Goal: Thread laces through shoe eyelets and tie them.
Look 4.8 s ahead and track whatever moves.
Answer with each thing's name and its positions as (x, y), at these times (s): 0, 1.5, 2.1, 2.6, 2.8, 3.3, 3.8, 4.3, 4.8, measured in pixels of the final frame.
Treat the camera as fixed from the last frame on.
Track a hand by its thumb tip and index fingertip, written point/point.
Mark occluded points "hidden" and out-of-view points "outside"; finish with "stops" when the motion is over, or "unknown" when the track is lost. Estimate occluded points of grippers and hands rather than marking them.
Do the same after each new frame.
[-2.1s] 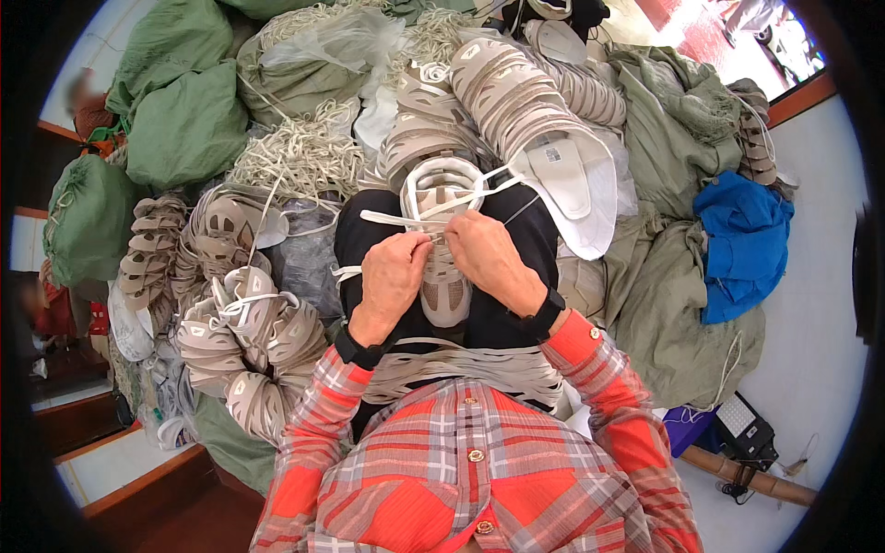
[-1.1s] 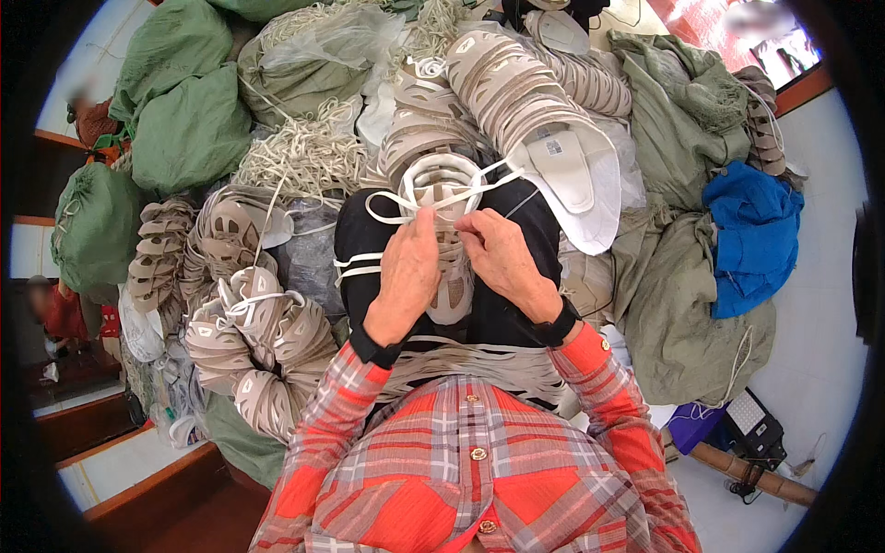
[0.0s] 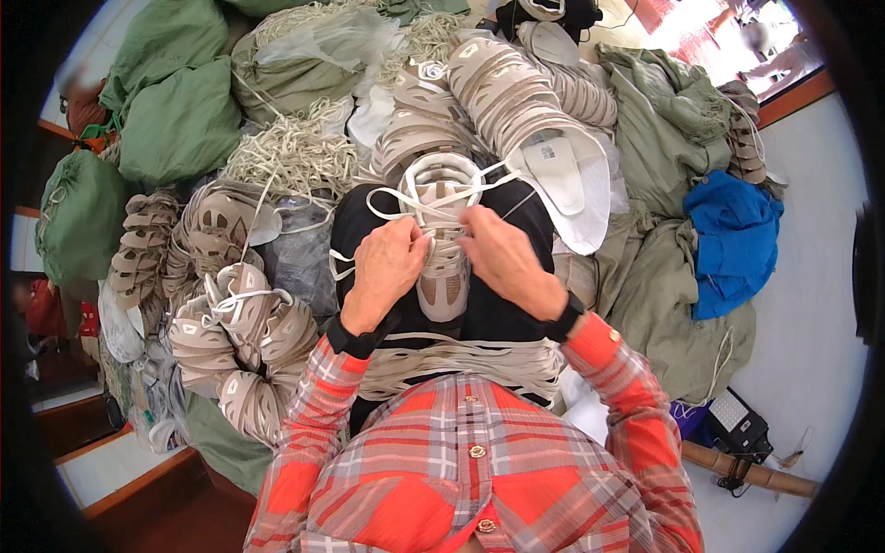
cream flat shoelace: (433, 221) (453, 229) (446, 225) (446, 224) (445, 221) (449, 235) (453, 228) (438, 228) (416, 225)
left hand: (424, 237)/(412, 239) (425, 244)/(432, 216) (489, 321)/(490, 311) (450, 244)/(451, 224) (443, 238)/(451, 224) (451, 221)/(454, 225) (444, 232)/(437, 228) (369, 231)/(377, 237) (87, 250)/(82, 247)
right hand: (468, 241)/(471, 222) (702, 246)/(704, 246) (535, 227)/(533, 223) (479, 245)/(480, 236) (474, 242)/(476, 232) (478, 231)/(474, 218) (470, 246)/(475, 239) (498, 280)/(514, 284) (468, 229)/(471, 218)

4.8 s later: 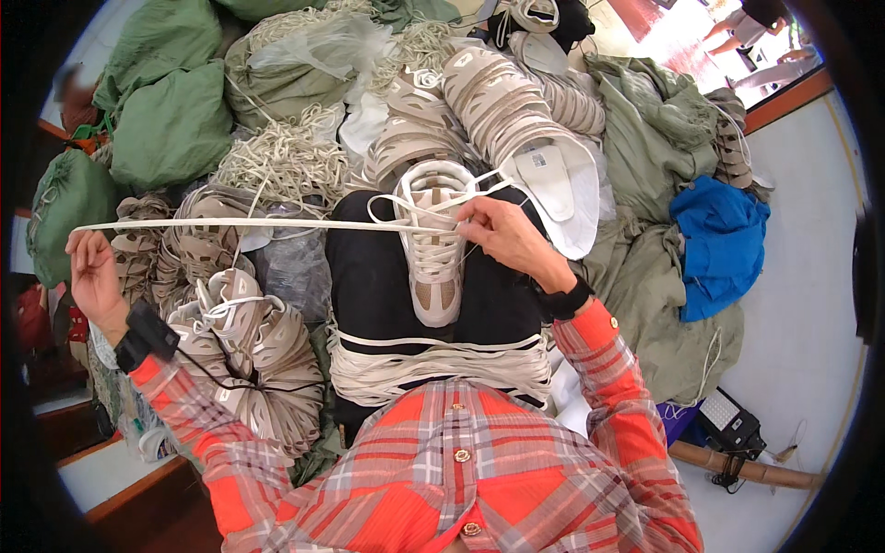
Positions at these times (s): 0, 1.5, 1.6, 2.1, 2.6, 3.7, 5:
beige shoe upper: (436, 246) (439, 250) (437, 248) (450, 235) stops
cream flat shoelace: (415, 228) (421, 231) (422, 230) (433, 222) (444, 215) (454, 223) (445, 227)
left hand: (82, 245)/(77, 242) (411, 230)/(404, 241) (401, 245)/(396, 257) (327, 240)/(343, 220) (394, 243)/(402, 247) (494, 295)/(490, 291) (392, 233)/(398, 222)
right hand: (464, 234)/(467, 223) (431, 230)/(426, 227) (456, 215)/(452, 210) (523, 165)/(517, 174) (672, 152)/(660, 140) (622, 203)/(624, 197) (615, 315)/(605, 313)

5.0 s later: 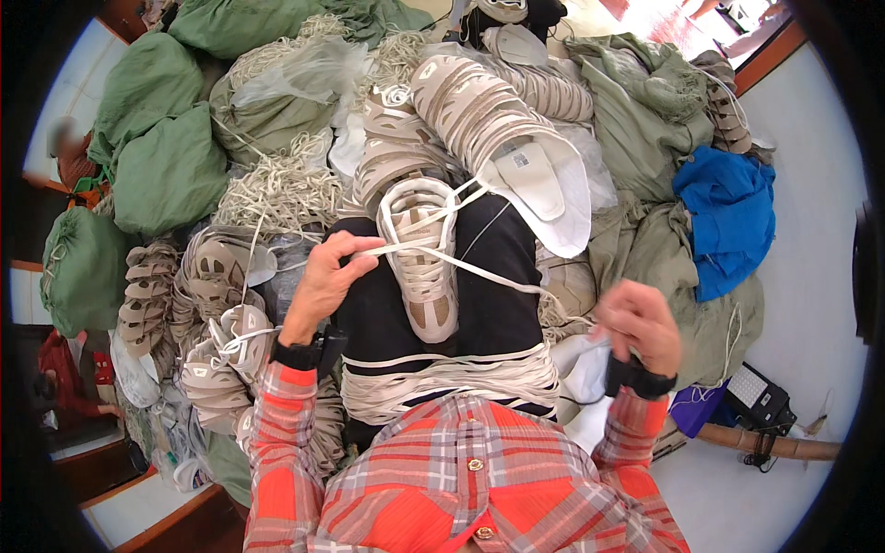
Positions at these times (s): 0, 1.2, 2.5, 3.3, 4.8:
beige shoe upper: (422, 261) (427, 269) (421, 263) (421, 263) (545, 222)
cream flat shoelace: (422, 249) (433, 246) (421, 270) (424, 229) hidden
stack of laced beige shoe uppers: (481, 119) (481, 119) (481, 119) (481, 119) (502, 129)
left hand: (375, 261)/(379, 248) (413, 221)/(413, 216) (401, 326)/(402, 316) (417, 204)/(428, 204) (543, 213)/(545, 194)
right hand: (611, 315)/(601, 313) (460, 243)/(463, 234) (436, 300)/(422, 269) (431, 193)/(432, 190) (582, 199)/(577, 195)

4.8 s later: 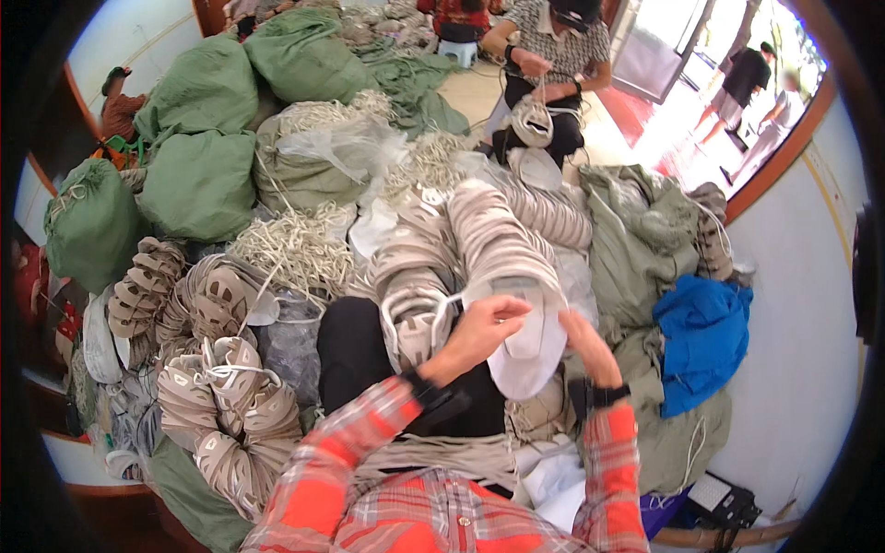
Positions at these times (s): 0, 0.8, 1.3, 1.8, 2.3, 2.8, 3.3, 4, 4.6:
beige shoe upper: (523, 332) (525, 312) stops
beige shoe upper: (418, 321) (420, 374) (418, 381) (439, 382) (415, 362) (420, 356) (417, 359) (414, 355) (414, 350)
stack of unlaced beige shoe uppers: (419, 253) (407, 256) (404, 275) (415, 300) (405, 249) stops
left hand: (522, 324)/(526, 309) (411, 334)/(436, 317) (404, 312)/(399, 311) (410, 307)/(393, 316) (419, 363)/(377, 316) (413, 352)/(401, 302) (395, 324)/(396, 316) (391, 348)/(382, 314) (390, 327)/(388, 317)
right hand: (558, 315)/(554, 312) (567, 305)/(573, 271) (442, 342)/(422, 318) (461, 345)/(458, 317) (413, 307)/(413, 301) (425, 295)/(417, 282) (406, 326)/(415, 309) (413, 294)/(414, 284) (417, 435)/(424, 431)

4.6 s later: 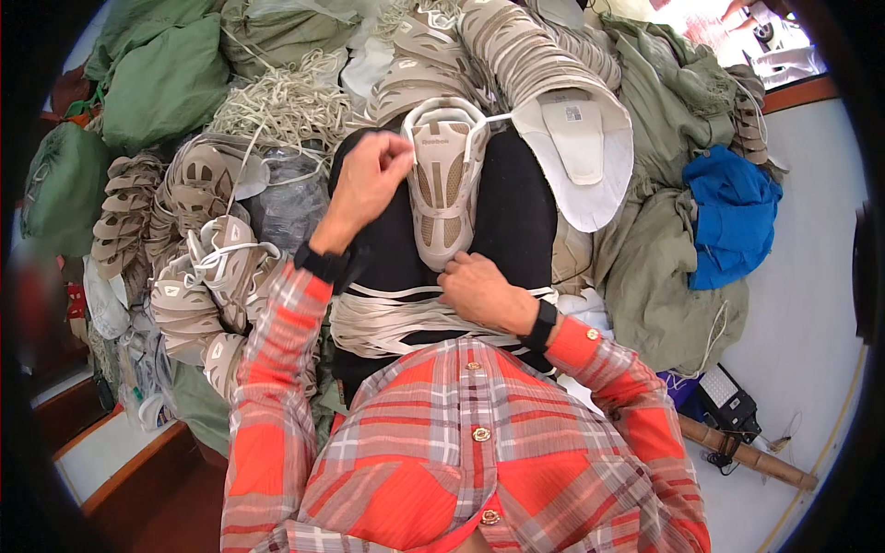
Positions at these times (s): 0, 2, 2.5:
cream flat shoelace: (436, 290) (536, 354) (456, 219)
left hand: (410, 158)/(406, 148) (117, 243)/(114, 231) (394, 211)/(391, 198)
right hand: (446, 294)/(453, 287) (694, 302)/(693, 298) (467, 217)/(465, 209)

